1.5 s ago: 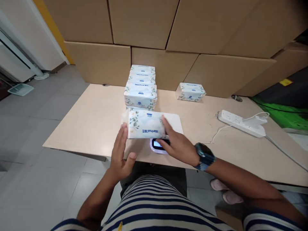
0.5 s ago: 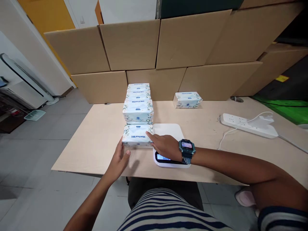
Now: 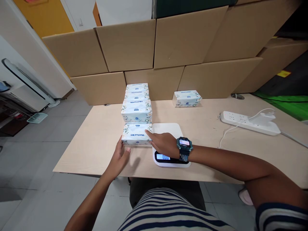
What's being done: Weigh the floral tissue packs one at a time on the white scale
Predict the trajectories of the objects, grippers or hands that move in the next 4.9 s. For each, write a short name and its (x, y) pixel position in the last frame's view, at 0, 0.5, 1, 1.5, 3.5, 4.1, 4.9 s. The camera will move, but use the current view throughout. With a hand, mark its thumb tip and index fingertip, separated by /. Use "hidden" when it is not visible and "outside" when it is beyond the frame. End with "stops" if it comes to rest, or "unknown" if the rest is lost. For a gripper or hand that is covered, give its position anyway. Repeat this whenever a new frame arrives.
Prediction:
floral tissue pack: (187, 98) (187, 98) (187, 98) (198, 72) (172, 126) stops
left hand: (129, 146)/(123, 133) (125, 146)/(114, 132) (205, 97)/(200, 91) unknown
right hand: (150, 141)/(145, 131) (153, 140)/(149, 132) (194, 91)/(197, 85) (221, 76)/(214, 71) (202, 132)/(205, 109) (199, 140)/(204, 110) (196, 144)/(196, 112)

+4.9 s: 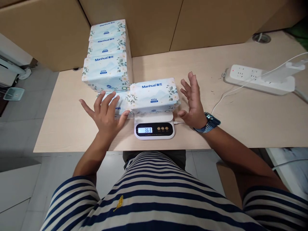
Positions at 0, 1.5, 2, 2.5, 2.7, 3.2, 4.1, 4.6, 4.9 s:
floral tissue pack: (154, 96) (63, 12) (103, 99) (104, 98) (104, 98) (71, 93) (151, 96) stops

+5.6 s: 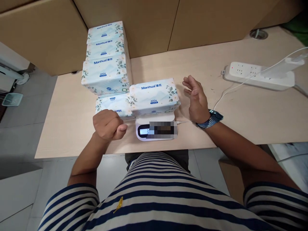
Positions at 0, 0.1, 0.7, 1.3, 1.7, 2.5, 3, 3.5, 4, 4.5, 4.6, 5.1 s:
floral tissue pack: (154, 97) (154, 97) (154, 97) (195, 90) (207, 89) (186, 81) (180, 65) (178, 55) (178, 50) stops
left hand: (126, 125)/(119, 128) (122, 122)/(113, 129) (134, 112)/(132, 106) (166, 147)/(158, 111) (188, 96)/(192, 74) (113, 128)/(122, 118) (99, 131)/(109, 119) stops
right hand: (193, 92)/(188, 74) (193, 93)/(189, 74) (191, 97)/(196, 71) (203, 112)/(232, 71) (211, 94)/(225, 73) (181, 94)/(179, 84) (174, 75)/(174, 63) (173, 65)/(173, 52) (171, 60)/(171, 49) stops

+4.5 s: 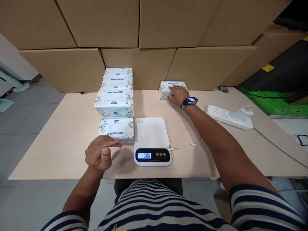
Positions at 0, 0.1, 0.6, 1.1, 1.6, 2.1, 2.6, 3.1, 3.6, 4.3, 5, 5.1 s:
floral tissue pack: (116, 130) (116, 130) (116, 130) (116, 130) (116, 130) (116, 130) (116, 130) (111, 136) (162, 124) (157, 124) stops
left hand: (107, 149)/(118, 139) (108, 148)/(118, 139) (108, 148)/(118, 140) (107, 149)/(118, 139) (78, 141)/(85, 128) (86, 132)/(96, 123) (85, 130)/(96, 124) (66, 164)/(93, 129) (135, 122)/(150, 113) (130, 124)/(143, 116) (127, 124)/(143, 118) (126, 124)/(142, 118)
right hand: (168, 96)/(168, 88) (168, 95)/(168, 87) (168, 95)/(168, 87) (168, 95)/(168, 87) (167, 95)/(170, 82) (130, 141)/(131, 130) (133, 147)/(140, 126) (129, 162)/(135, 121) (168, 138)/(177, 114) (168, 141)/(171, 118) (175, 141)/(173, 117) (175, 141)/(174, 117)

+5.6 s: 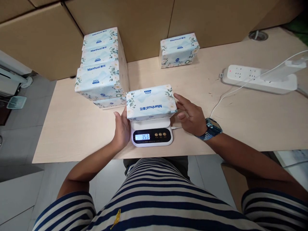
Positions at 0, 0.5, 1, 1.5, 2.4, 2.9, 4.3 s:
left hand: (112, 108)/(134, 98) (111, 107)/(135, 98) (113, 107)/(136, 98) (113, 107)/(136, 98) (115, 106)/(137, 98) (112, 107)/(132, 98) (106, 112)/(119, 97)
right hand: (175, 117)/(170, 93) (177, 115)/(170, 94) (177, 114)/(173, 94) (182, 114)/(171, 96) (189, 116)/(170, 96) (194, 117)/(177, 95) (183, 110)/(180, 88)

